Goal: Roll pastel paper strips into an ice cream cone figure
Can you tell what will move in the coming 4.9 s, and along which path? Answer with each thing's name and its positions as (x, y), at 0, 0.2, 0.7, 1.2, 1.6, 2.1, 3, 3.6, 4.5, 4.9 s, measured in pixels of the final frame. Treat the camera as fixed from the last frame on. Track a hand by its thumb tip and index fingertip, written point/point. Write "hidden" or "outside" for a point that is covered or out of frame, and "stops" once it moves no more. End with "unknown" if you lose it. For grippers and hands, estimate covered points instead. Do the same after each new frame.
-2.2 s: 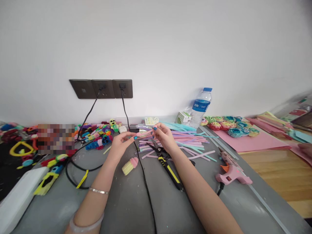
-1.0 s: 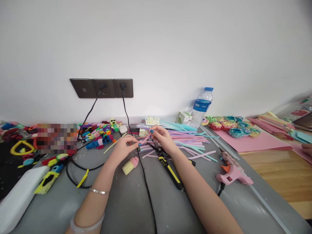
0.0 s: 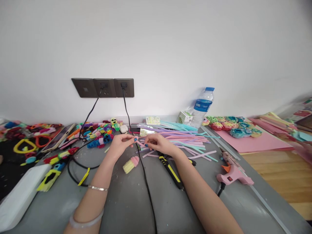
yellow and pink cone figure: (131, 165) (131, 165) (131, 165) (131, 165) (131, 165) (131, 165) (144, 134) (144, 133) (133, 130) (131, 131)
curled pink strip: (140, 142) (140, 140) (142, 135) (141, 139) (142, 138) (147, 127) (144, 129) (145, 129) (154, 125) (147, 132)
left hand: (138, 139)/(137, 139) (136, 135)/(135, 136) (138, 133)/(136, 132) (138, 136)/(137, 139) (138, 136)/(137, 139) (130, 170)/(129, 166) (144, 141)/(141, 137) (145, 140)/(141, 136) (132, 133)/(134, 131) (130, 126)/(133, 131)
right hand: (146, 146)/(147, 147) (145, 141)/(146, 142) (149, 130)/(150, 133) (147, 138)/(148, 140) (147, 136)/(148, 138) (154, 126)/(155, 129) (151, 128)/(154, 131) (152, 128)/(155, 130) (160, 124)/(160, 123) (154, 129)/(153, 129)

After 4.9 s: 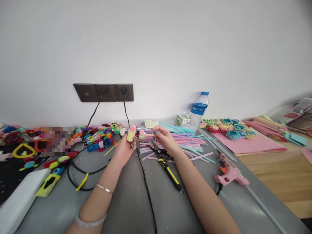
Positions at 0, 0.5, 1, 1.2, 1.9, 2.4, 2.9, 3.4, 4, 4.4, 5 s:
yellow and pink cone figure: (131, 134) (129, 132) (135, 131) (136, 132) (139, 134) (141, 135) stops
curled pink strip: (147, 135) (143, 160) stops
pink hot glue gun: (230, 173) (230, 173) (230, 172) (231, 173) (212, 147) (180, 133) (167, 140) stops
left hand: (130, 129)/(132, 134) (130, 129)/(130, 132) (136, 135)/(135, 133) (136, 136)/(136, 133) (140, 137)/(141, 136) (143, 139)/(144, 137) stops
right hand: (153, 132)/(152, 132) (154, 157)/(151, 159) (223, 176)/(219, 176) (223, 178)/(219, 178) (200, 163)/(198, 158) (179, 140)/(171, 146) (165, 148)/(163, 156) (162, 149)/(163, 159) (162, 149)/(163, 159) (163, 148)/(165, 159) (163, 148)/(166, 159)

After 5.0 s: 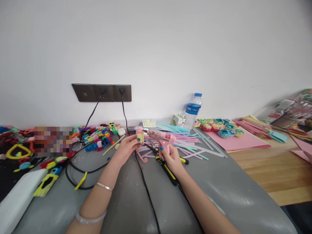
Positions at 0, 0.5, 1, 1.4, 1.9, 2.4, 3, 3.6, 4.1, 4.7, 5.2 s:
yellow and pink cone figure: (140, 135) (140, 135) (139, 134) (139, 134) (137, 132) (137, 132) (135, 130) (134, 129) (137, 130) stops
curled pink strip: (141, 157) (141, 157) (141, 157) (141, 157) (141, 157) (142, 157) (144, 142) (143, 136) (145, 134) (144, 131) (144, 130)
pink hot glue gun: (164, 138) (194, 136) (227, 163) (221, 165) stops
left hand: (142, 139)/(143, 136) (141, 139)/(142, 136) (141, 138)/(142, 135) (140, 138)/(140, 135) (137, 135)/(136, 132) (137, 136)/(137, 132) (135, 133)/(132, 132) (134, 133)/(133, 132) (137, 135)/(135, 134) stops
right hand: (160, 145)/(163, 157) (194, 141)/(185, 149) (223, 161)/(221, 165) (220, 166)/(214, 165) (193, 166)/(194, 165) (148, 160)/(148, 161) (149, 145)/(151, 144) (149, 132)/(151, 131) (151, 130)/(152, 129) (145, 131)/(144, 134) (144, 132)/(144, 135)

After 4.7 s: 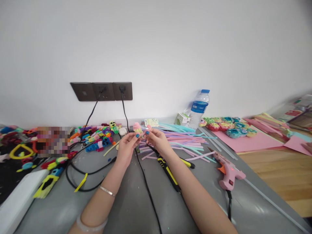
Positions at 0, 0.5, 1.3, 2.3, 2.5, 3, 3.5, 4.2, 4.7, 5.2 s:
yellow and pink cone figure: (137, 130) (138, 130) (136, 130) (136, 130) (135, 129) (134, 131) (138, 133) (142, 135) stops
curled pink strip: (145, 132) (146, 131) (144, 133) (145, 135) (145, 134) (147, 134) (199, 117) (143, 131) stops
left hand: (140, 135)/(137, 135) (140, 135)/(138, 135) (139, 135)/(137, 135) (137, 135)/(135, 134) (135, 134)/(134, 135) (138, 135)/(132, 138) (142, 138)/(133, 137) (144, 142)/(139, 138) stops
right hand: (146, 132)/(145, 134) (145, 132)/(146, 135) (144, 135)/(145, 138) (149, 130)/(149, 132) (151, 129)/(152, 131) (155, 129)/(155, 131) (188, 120)/(190, 122) (152, 129)/(152, 133) (151, 129)/(153, 133) (149, 132)/(151, 133)

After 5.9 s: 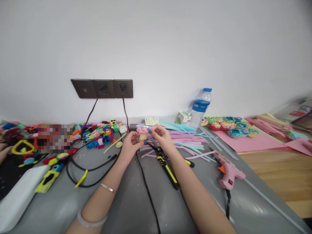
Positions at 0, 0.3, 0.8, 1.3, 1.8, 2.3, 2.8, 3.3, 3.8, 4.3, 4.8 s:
yellow and pink cone figure: (143, 135) (144, 135) (144, 136) (143, 135) (143, 135) (143, 135) (143, 134) (138, 135) (137, 134) (136, 133) (144, 132)
curled pink strip: (144, 131) (144, 132) (145, 133) (145, 133) (146, 132) (146, 132) (146, 132) (145, 139) (142, 128) (139, 127) (145, 126)
left hand: (145, 141)/(140, 137) (146, 142)/(140, 138) (146, 143)/(141, 137) (146, 142)/(140, 137) (145, 142)/(140, 137) (145, 141)/(139, 137) (144, 141)/(139, 135) (135, 137)/(133, 135) (133, 137)/(133, 137) (135, 135)/(134, 137) (142, 139)/(142, 137)
right hand: (149, 130)/(152, 133) (150, 130)/(153, 133) (150, 131)/(154, 134) (149, 131)/(153, 134) (149, 132)/(152, 133) (149, 131)/(152, 133) (149, 131)/(152, 132) (151, 129)/(149, 128) (148, 132)/(145, 129) (143, 140)/(140, 136) (143, 137)/(140, 133)

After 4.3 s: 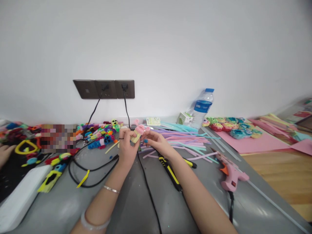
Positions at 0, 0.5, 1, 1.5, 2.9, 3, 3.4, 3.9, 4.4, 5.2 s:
yellow and pink cone figure: (137, 134) (145, 133) (146, 131) (145, 133) (145, 135) stops
curled pink strip: (140, 127) (146, 126) (143, 125) (142, 127) (147, 131) stops
left hand: (136, 136)/(136, 138) (143, 139)/(144, 137) (130, 130)/(129, 129) (145, 138)/(142, 132) (146, 140)/(144, 134) (146, 140)/(144, 134) (146, 140)/(141, 133) stops
right hand: (144, 140)/(141, 136) (145, 138)/(141, 134) (148, 136)/(146, 133) (146, 138)/(145, 135) (152, 131)/(152, 132) stops

